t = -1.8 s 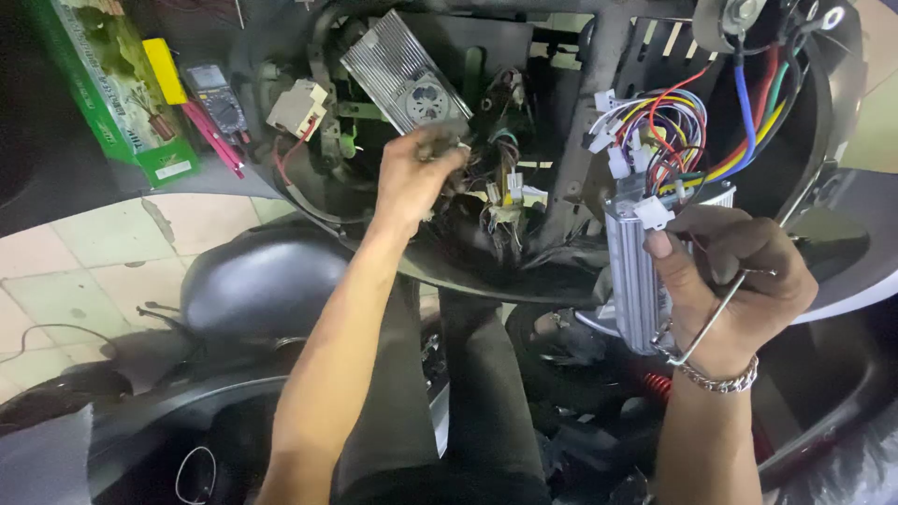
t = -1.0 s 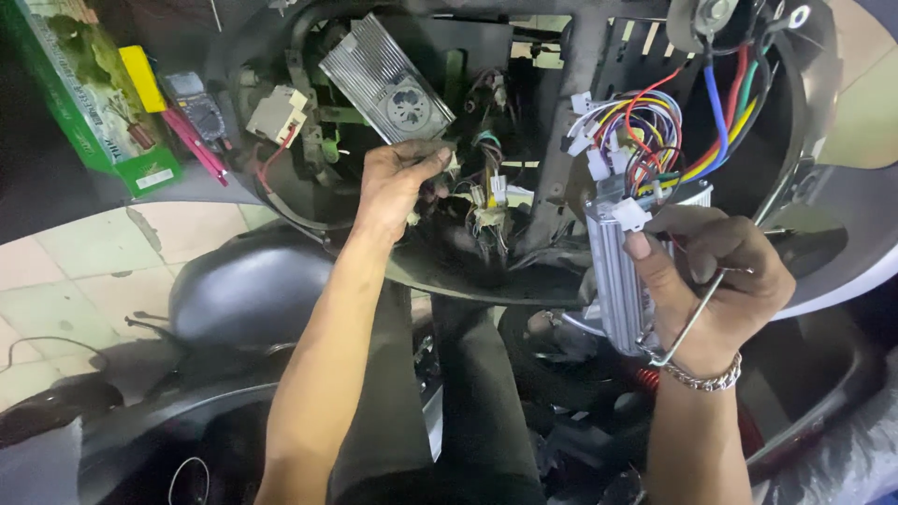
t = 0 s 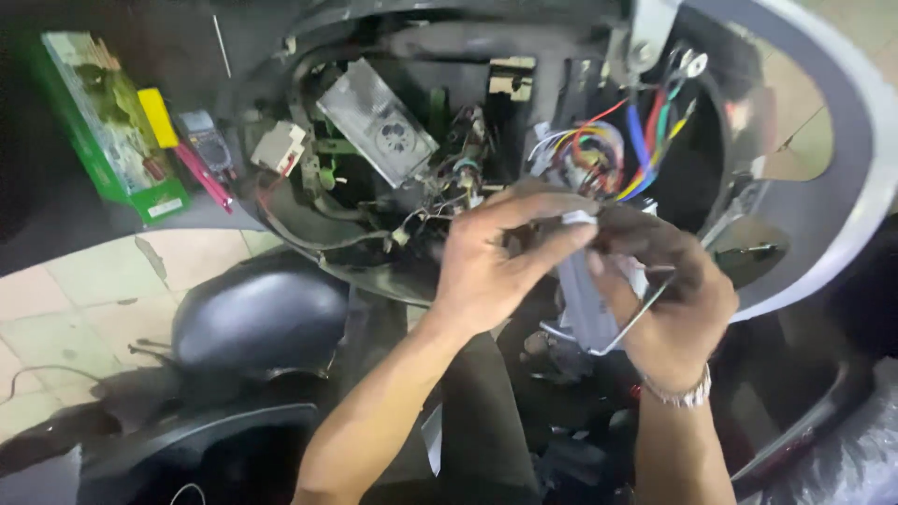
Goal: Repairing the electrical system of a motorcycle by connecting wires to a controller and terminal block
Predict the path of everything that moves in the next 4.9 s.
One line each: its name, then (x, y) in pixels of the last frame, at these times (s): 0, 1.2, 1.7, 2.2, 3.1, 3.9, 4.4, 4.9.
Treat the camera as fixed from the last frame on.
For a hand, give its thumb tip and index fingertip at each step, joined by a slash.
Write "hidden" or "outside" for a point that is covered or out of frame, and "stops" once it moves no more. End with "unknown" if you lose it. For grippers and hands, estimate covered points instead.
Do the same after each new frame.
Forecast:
silver motor controller with colored wires: (589, 288) (661, 274) (661, 274) (661, 274) (634, 278) stops
thin bent metal rod tool: (637, 317) (820, 343) (812, 355) outside (666, 260) (684, 253) (691, 250) (687, 257)
white plastic connector housing: (578, 219) (636, 227) (644, 223) (611, 220) (563, 152) (611, 180) (616, 189) (620, 183)
left hand: (590, 233)/(590, 211) (625, 238)/(645, 217) (624, 227)/(652, 215) (610, 234)/(621, 212) (557, 146)/(565, 138) (611, 193)/(622, 183) (612, 191)/(630, 189) (618, 189)/(627, 179)
right hand: (591, 255)/(622, 255) (730, 288)/(724, 284) (710, 267)/(703, 267) outside/(816, 362) (600, 223)/(643, 235) (619, 212)/(658, 224) (631, 206)/(671, 228) (619, 204)/(666, 231)

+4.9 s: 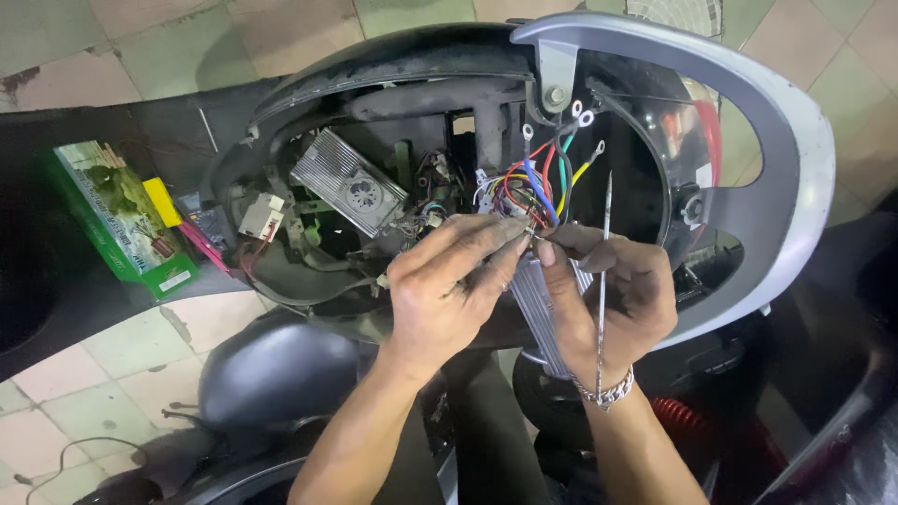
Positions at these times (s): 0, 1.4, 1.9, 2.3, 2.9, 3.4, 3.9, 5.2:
thin bent metal rod tool: (603, 288) (591, 292) (584, 295) (586, 296) (591, 299) (591, 291) (580, 289) (578, 299)
white plastic connector housing: (522, 231) (500, 217) (493, 212) (501, 213) (514, 220) (514, 223) (513, 223) (521, 223)
left hand: (523, 236)/(525, 228) (489, 211)/(498, 194) (485, 203)/(479, 204) (493, 208)/(481, 207) (507, 222)/(493, 209) (508, 227)/(493, 211) (506, 225)/(494, 214) (523, 231)/(515, 219)
right hand: (536, 246)/(581, 265) (527, 251)/(566, 266) (516, 256)/(555, 266) (519, 250)/(562, 262) (522, 242)/(563, 258) (525, 239)/(565, 255) (522, 240)/(558, 255) (531, 237)/(547, 234)

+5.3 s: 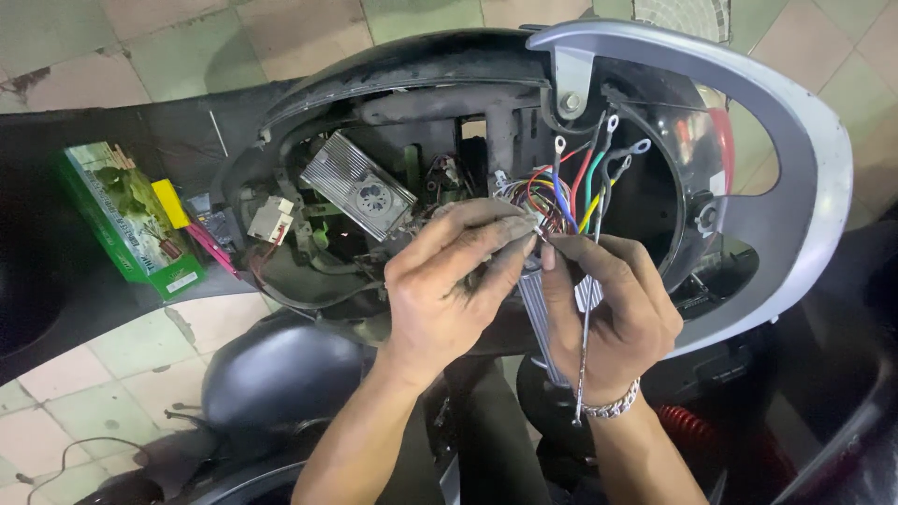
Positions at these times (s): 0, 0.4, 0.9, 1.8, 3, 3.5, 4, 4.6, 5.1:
silver motor controller with colored wires: (551, 316) (550, 316) (551, 317) (548, 311) (562, 312) (575, 287) (656, 261) (598, 258) (593, 245)
thin bent metal rod tool: (586, 306) (587, 306) (596, 307) (578, 307) (593, 360) (592, 299) (662, 275) (608, 259) (313, 365)
white plastic connector housing: (535, 229) (532, 229) (520, 239) (526, 238) hidden hidden hidden hidden hidden
left hand: (532, 233)/(530, 224) (530, 230)/(533, 226) (509, 231)/(513, 207) (526, 233)/(506, 212) unknown
right hand: (545, 247)/(561, 240) (541, 245)/(557, 243) (550, 250)/(566, 254) (535, 248)/(541, 252) (564, 332)/(577, 296) (534, 325)/(632, 263) (587, 280)/(711, 254) (543, 276)/(639, 243) (274, 392)/(271, 373)

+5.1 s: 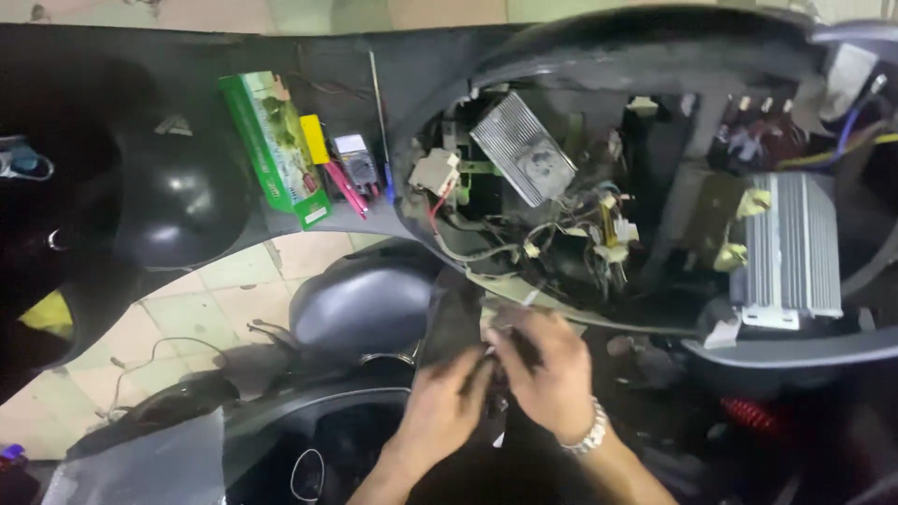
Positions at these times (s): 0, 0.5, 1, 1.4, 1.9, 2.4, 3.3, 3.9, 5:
thin bent metal rod tool: (516, 314) (315, 193) (327, 165) hidden hidden hidden hidden hidden hidden
yellow terminal block with wires: (609, 224) (609, 224) (609, 224) (609, 224) (609, 224) (614, 213) (580, 221) (561, 241) (599, 219)
left hand: (488, 366)/(493, 352) (331, 211)/(328, 214) (343, 178)/(330, 173) (571, 252)/(578, 224) (574, 224)/(560, 228) (608, 233)/(593, 222) (575, 236)/(567, 218) (555, 261)/(548, 235) (603, 241)/(585, 218)
right hand: (495, 333)/(493, 316) (601, 269)/(617, 249) (595, 269)/(632, 239) (595, 264)/(622, 272) (605, 263)/(622, 261) (544, 308)/(561, 287) (591, 294)/(620, 282) (628, 267)/(646, 244) (595, 289)/(613, 272)

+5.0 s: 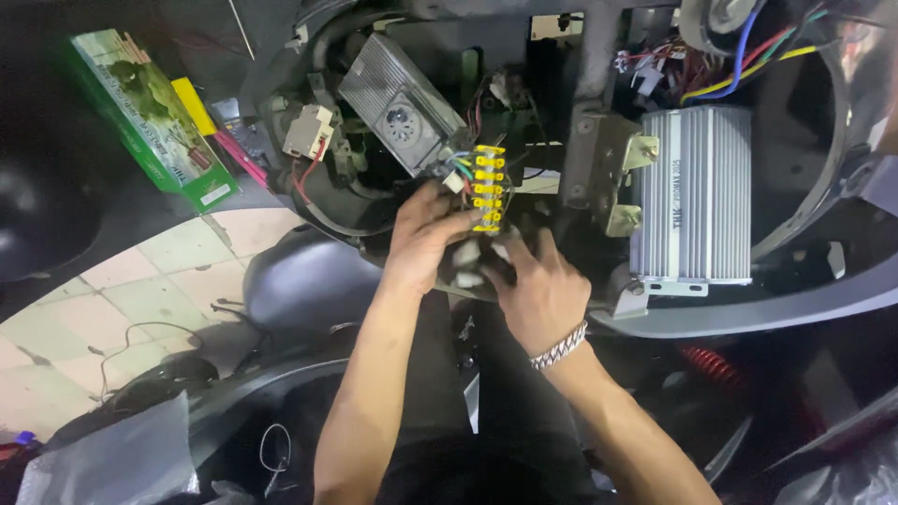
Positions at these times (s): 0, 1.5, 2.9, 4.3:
small white wiring harness plug: (469, 278) hidden hidden (500, 256)
left hand: (489, 215)/(473, 188) (475, 211)/(483, 206) (487, 226)/(481, 210) (457, 229)/(461, 221)
right hand: (491, 269)/(508, 249) (512, 239)/(522, 260) (531, 228)/(529, 240) (496, 262)/(503, 255)

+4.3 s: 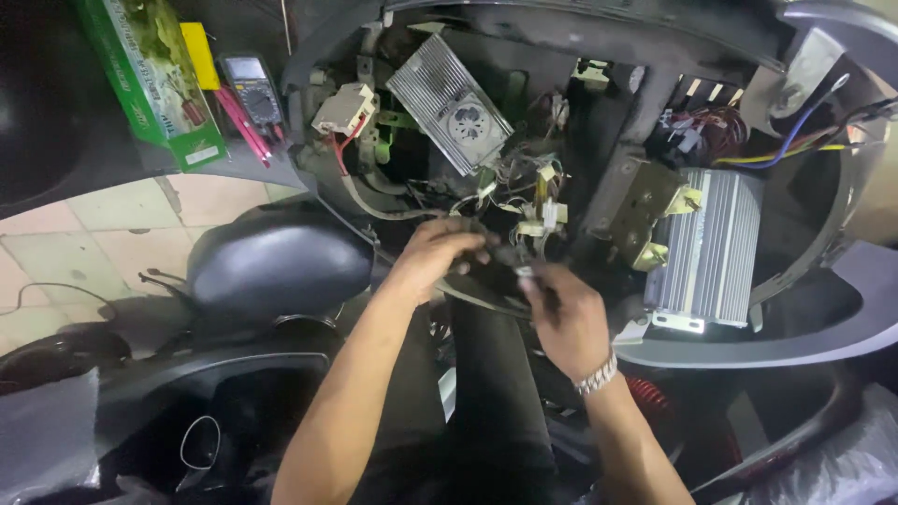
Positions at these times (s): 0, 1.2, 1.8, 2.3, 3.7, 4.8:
small white wiring harness plug: (525, 272) (497, 241) (508, 237) (508, 244) (489, 244) (490, 263)
left hand: (485, 240)/(487, 232) (498, 225)/(489, 211) (508, 219)/(500, 206) (511, 235)/(504, 211) (486, 227)/(481, 212) (504, 248)/(511, 233)
right hand: (527, 278)/(531, 271) (513, 248)/(515, 276) (516, 241)/(511, 272) (513, 244)/(507, 261) (511, 258)/(517, 263) (543, 269)/(550, 275)

